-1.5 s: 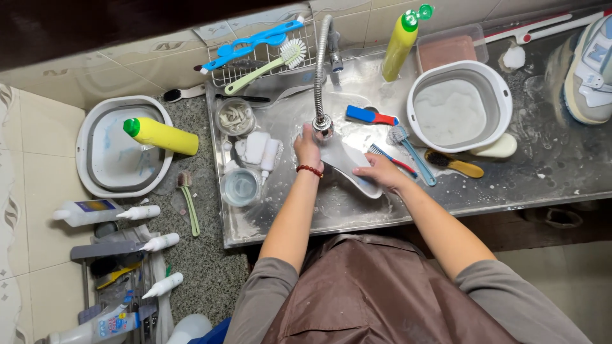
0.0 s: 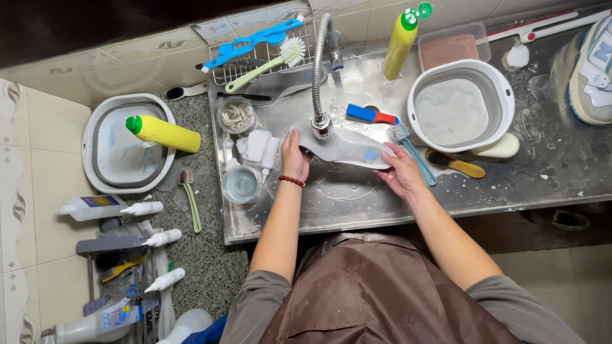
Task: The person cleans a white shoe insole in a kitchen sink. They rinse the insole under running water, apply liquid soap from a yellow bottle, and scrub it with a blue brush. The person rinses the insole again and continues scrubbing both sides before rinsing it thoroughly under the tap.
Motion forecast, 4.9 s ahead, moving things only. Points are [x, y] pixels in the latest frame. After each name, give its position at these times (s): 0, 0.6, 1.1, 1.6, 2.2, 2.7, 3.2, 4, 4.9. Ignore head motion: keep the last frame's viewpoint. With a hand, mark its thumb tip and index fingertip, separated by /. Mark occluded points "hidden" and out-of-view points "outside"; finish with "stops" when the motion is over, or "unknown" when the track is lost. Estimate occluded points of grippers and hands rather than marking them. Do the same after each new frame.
white and blue shoe insole: [344, 148] [328, 139] [341, 147] [369, 155] [357, 160] [357, 162] [368, 153] [329, 151] [316, 127]
left hand: [294, 129]/[305, 127] [339, 149]/[333, 141] [327, 136]/[332, 146] [328, 129]/[327, 126] [314, 134]/[318, 134] [312, 130]/[318, 137] [326, 132]/[325, 124] [313, 130]/[315, 127] [306, 117]/[306, 119]
right hand: [388, 152]/[385, 144] [351, 157]/[358, 143] [364, 162]/[363, 154] [403, 168]/[399, 167] [396, 169]/[390, 168] [396, 167]/[390, 161] [407, 168]/[409, 150] [340, 158]/[338, 154] [336, 145]/[329, 139]

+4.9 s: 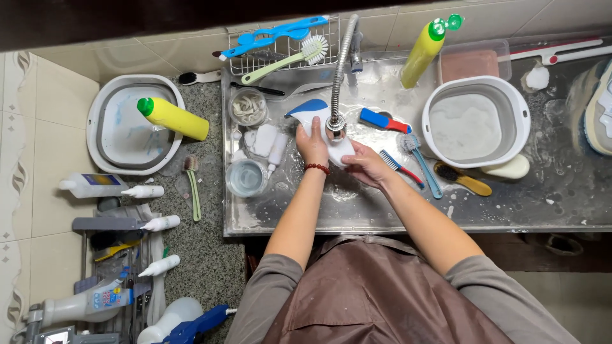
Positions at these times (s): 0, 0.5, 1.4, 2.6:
white and blue shoe insole: [325, 130] [369, 157] [372, 150] [378, 159]
left hand: [317, 119]/[316, 121] [324, 130]/[325, 129] [322, 142]/[322, 137] [324, 139]/[329, 137]
right hand: [344, 150]/[337, 143] [399, 172]/[390, 164] [417, 156]/[410, 151] [421, 184]/[420, 174]

